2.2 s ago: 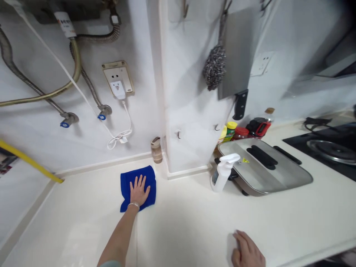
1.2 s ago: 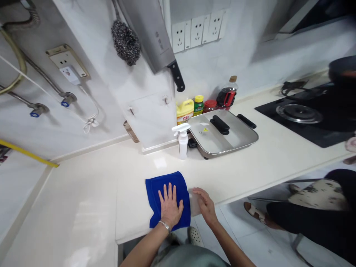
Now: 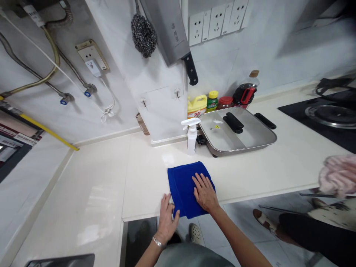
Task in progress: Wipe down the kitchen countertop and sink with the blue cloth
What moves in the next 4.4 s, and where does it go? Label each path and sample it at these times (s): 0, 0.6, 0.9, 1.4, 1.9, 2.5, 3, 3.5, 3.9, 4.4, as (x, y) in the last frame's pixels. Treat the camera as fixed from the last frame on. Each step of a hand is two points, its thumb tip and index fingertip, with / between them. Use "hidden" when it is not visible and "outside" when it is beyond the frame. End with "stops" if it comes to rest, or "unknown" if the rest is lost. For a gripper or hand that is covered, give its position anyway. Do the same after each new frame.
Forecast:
blue cloth: (191, 189) (191, 191) (169, 194) (208, 189) (251, 178) (195, 187) (171, 173) (151, 186) (165, 194) (200, 190)
left hand: (176, 212)/(176, 212) (132, 204)/(127, 196) (133, 204)/(127, 196) (133, 203)/(128, 195) (133, 203)/(128, 195) (133, 205)/(128, 196) (133, 207)/(128, 197) (134, 207)/(128, 197) (133, 207)/(128, 198) (120, 215)/(117, 205)
right hand: (197, 188)/(193, 177) (182, 192)/(185, 177) (162, 197)/(165, 182) (208, 191)/(205, 179) (246, 177)/(250, 168) (188, 184)/(191, 172) (163, 174)/(162, 164) (144, 188)/(144, 176) (159, 195)/(156, 184) (193, 190)/(190, 178)

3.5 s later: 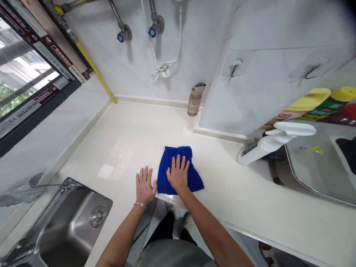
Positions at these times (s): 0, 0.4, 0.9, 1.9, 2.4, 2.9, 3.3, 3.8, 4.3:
blue cloth: (178, 171) (192, 186) (238, 205) (158, 182) (153, 171) (172, 163) (170, 163) (168, 172) (167, 169)
left hand: (155, 181)/(152, 169) (154, 180)/(151, 169) (141, 181)/(140, 171) (130, 183)/(128, 172) (130, 182)/(124, 171) (132, 181)/(130, 170) (153, 172)/(154, 170) (144, 183)/(143, 178) (146, 180)/(146, 173)
right hand: (170, 168)/(174, 157) (184, 184)/(185, 171) (228, 200)/(229, 186) (157, 190)/(143, 180) (151, 169)/(147, 158) (167, 159)/(172, 150) (184, 184)/(184, 173) (192, 204)/(186, 195) (189, 190)/(183, 187)

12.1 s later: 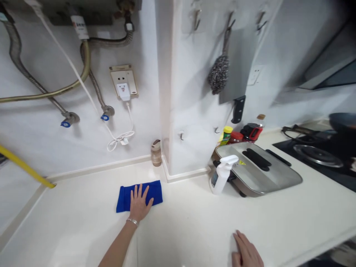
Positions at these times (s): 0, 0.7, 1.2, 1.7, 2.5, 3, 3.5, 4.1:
blue cloth: (140, 196) (179, 212) (188, 193) (188, 189) (188, 192) (188, 187) (188, 186) (196, 226)
left hand: (151, 198)/(148, 186) (192, 217)/(186, 200) (201, 195)/(192, 183) (203, 190)/(194, 179) (204, 199)/(205, 185) (203, 192)/(206, 180) (203, 191)/(205, 180) (215, 236)/(220, 220)

